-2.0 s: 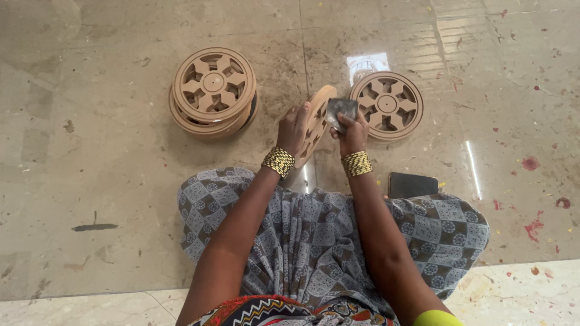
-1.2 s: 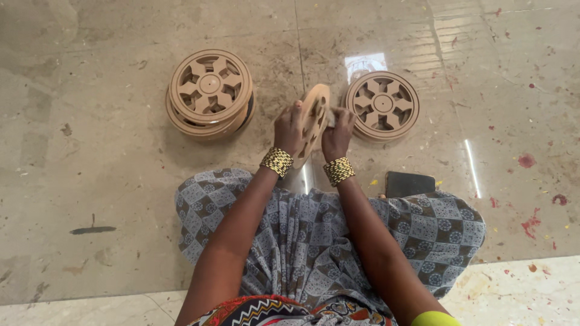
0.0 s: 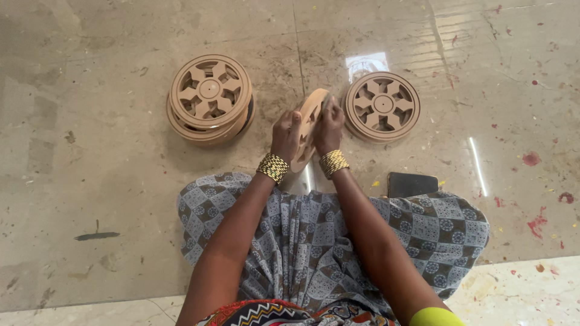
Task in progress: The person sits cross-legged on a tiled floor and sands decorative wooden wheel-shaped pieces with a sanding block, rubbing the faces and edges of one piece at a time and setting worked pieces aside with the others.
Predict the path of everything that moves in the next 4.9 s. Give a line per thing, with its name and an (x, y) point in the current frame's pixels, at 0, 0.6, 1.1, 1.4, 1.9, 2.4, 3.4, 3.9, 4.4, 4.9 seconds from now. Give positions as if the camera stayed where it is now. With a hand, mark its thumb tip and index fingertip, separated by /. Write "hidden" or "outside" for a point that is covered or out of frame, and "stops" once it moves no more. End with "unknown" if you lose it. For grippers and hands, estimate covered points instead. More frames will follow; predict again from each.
wooden wheel with cut-out pattern: (309, 129) (300, 119) (303, 119) (303, 127) (316, 133) (321, 130) (301, 131) (301, 133) (303, 131) (311, 117)
dark grey sandpaper piece: (327, 105) (288, 117) (296, 126) (313, 128) (311, 100) (342, 104) (305, 107) (311, 105) (309, 102) (308, 127)
left hand: (297, 113)/(301, 112) (275, 101)/(284, 96) (289, 100)/(286, 91) (292, 104)/(292, 97) (316, 128)/(316, 118) (317, 141)/(313, 124) (291, 108)/(299, 113) (290, 116)/(292, 118) (293, 112)/(298, 117) (304, 100)/(305, 104)
right hand: (320, 118)/(331, 93) (294, 140)/(293, 119) (296, 151)/(299, 130) (308, 141)/(307, 135) (324, 117)/(314, 105) (349, 118)/(341, 102) (307, 124)/(312, 100) (306, 128)/(313, 102) (308, 124)/(312, 101) (302, 143)/(311, 121)

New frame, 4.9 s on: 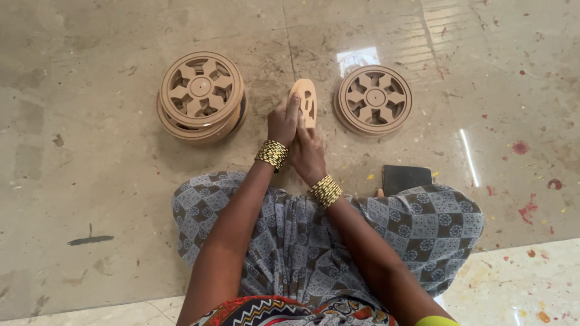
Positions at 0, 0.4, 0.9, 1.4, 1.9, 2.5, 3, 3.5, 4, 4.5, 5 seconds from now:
wooden wheel with cut-out pattern: (304, 112) (301, 121) (315, 126) (292, 114) (296, 116) (291, 116) (284, 117) (301, 125) (309, 123) (309, 116) (305, 121)
dark grey sandpaper piece: (301, 123) (317, 108) (327, 130) (299, 133) (304, 126) (304, 127) (294, 126) (294, 103) (307, 92) (322, 91) (318, 90)
left hand: (296, 96)/(297, 100) (292, 116)/(285, 110) (315, 110)/(304, 98) (285, 99)/(278, 94) (287, 90)/(286, 89) (280, 89)/(281, 92) (270, 91)/(272, 93) (300, 115)/(290, 102) (308, 110)/(309, 102) (307, 98)/(307, 84) (313, 112)/(300, 96)
right hand: (296, 139)/(304, 117) (312, 119)/(315, 100) (318, 139)/(320, 121) (300, 147)/(299, 124) (297, 132)/(294, 125) (292, 133)/(292, 120) (292, 140)/(290, 118) (307, 119)/(301, 102) (314, 116)/(313, 94) (314, 113)/(325, 89) (319, 109)/(323, 87)

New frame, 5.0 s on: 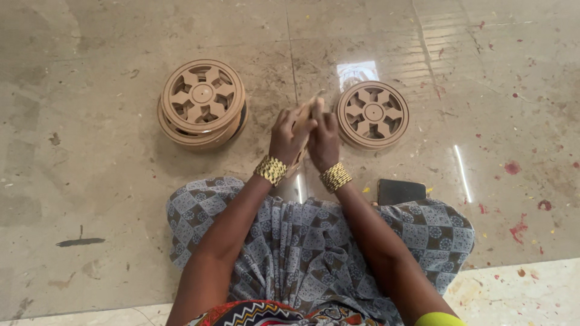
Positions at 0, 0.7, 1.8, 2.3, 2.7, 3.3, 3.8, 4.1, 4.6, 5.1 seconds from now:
wooden wheel with cut-out pattern: (304, 132) (303, 125) (309, 133) (306, 136) (311, 125) (293, 116) (303, 131) (306, 122) (312, 123) (301, 129)
dark grey sandpaper piece: (318, 102) (319, 110) (327, 107) (307, 111) (336, 107) (293, 134) (317, 107) (320, 98) (326, 105) (306, 115)
left hand: (312, 123)/(300, 107) (300, 127)/(293, 109) (308, 133)/(301, 114) (304, 134)/(295, 117) (311, 132)/(300, 115) (286, 91)/(283, 84) (306, 103)/(303, 93) (319, 105)/(310, 87) (317, 95)/(314, 87) (296, 107)/(289, 107)
right hand: (318, 121)/(323, 100) (317, 123)/(316, 105) (316, 124)/(320, 105) (319, 118)/(310, 108) (333, 115)/(331, 100) (289, 146)/(292, 126) (316, 117)/(321, 98) (323, 109)/(326, 87) (322, 111)/(325, 91) (307, 127)/(306, 106)

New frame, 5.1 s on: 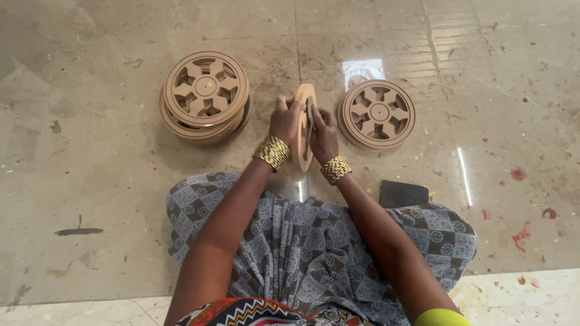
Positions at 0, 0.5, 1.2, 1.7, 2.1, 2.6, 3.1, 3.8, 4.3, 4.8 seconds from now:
wooden wheel with cut-out pattern: (304, 127) (306, 128) (306, 128) (297, 116) (317, 132) (288, 138) (288, 137) (288, 141) (286, 122) (289, 122)
dark grey sandpaper piece: (310, 112) (321, 105) (313, 105) (294, 129) (343, 100) (297, 141) (300, 141) (302, 100) (280, 139) (279, 138)
left hand: (300, 104)/(293, 103) (302, 92)/(301, 91) (302, 101)/(303, 94) (280, 91)/(282, 91) (319, 125)/(312, 107) (292, 110)/(275, 94) (288, 99)/(289, 122) (292, 126)/(292, 115) (278, 93)/(278, 93) (280, 84)/(275, 82)
right hand: (310, 124)/(311, 104) (322, 113)/(326, 90) (311, 119)/(319, 97) (298, 133)/(297, 118) (350, 102)/(348, 88) (295, 142)/(293, 123) (293, 143)/(290, 133) (311, 123)/(308, 105) (279, 146)/(280, 133) (279, 151)/(282, 132)

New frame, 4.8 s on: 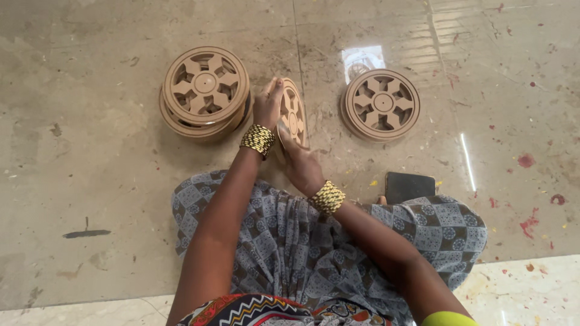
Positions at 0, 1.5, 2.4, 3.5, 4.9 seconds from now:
wooden wheel with cut-out pattern: (291, 116) (301, 119) (301, 123) (307, 119) (306, 115)
dark grey sandpaper piece: (282, 132) (305, 93) (313, 93) (330, 99) (327, 93)
left hand: (281, 77)/(276, 75) (310, 117)/(300, 111) (304, 126)/(296, 110) (306, 130)/(298, 115) (308, 120)/(297, 104)
right hand: (283, 146)/(285, 127) (322, 110)/(313, 92) (331, 112)/(317, 94) (334, 106)/(330, 93) (333, 108)/(320, 97)

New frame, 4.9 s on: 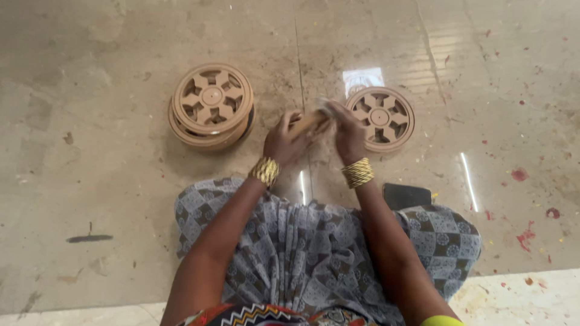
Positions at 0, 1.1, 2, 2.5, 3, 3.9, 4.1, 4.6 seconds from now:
dark grey sandpaper piece: (326, 108) (305, 109) (325, 115) (306, 119) (314, 111) (312, 136) (294, 139) (309, 131)
left hand: (308, 132)/(297, 117) (310, 124)/(298, 123) (306, 131)/(299, 119) (292, 103)/(292, 109) (301, 109)/(302, 104) (297, 101)/(295, 98) (296, 94)/(291, 89) (282, 109)/(265, 101)
right hand: (332, 121)/(319, 111) (336, 127)/(317, 109) (332, 129)/(319, 108) (308, 133)/(307, 125) (313, 127)/(317, 105) (302, 151)/(305, 133) (293, 162)/(291, 137) (317, 147)/(313, 129)

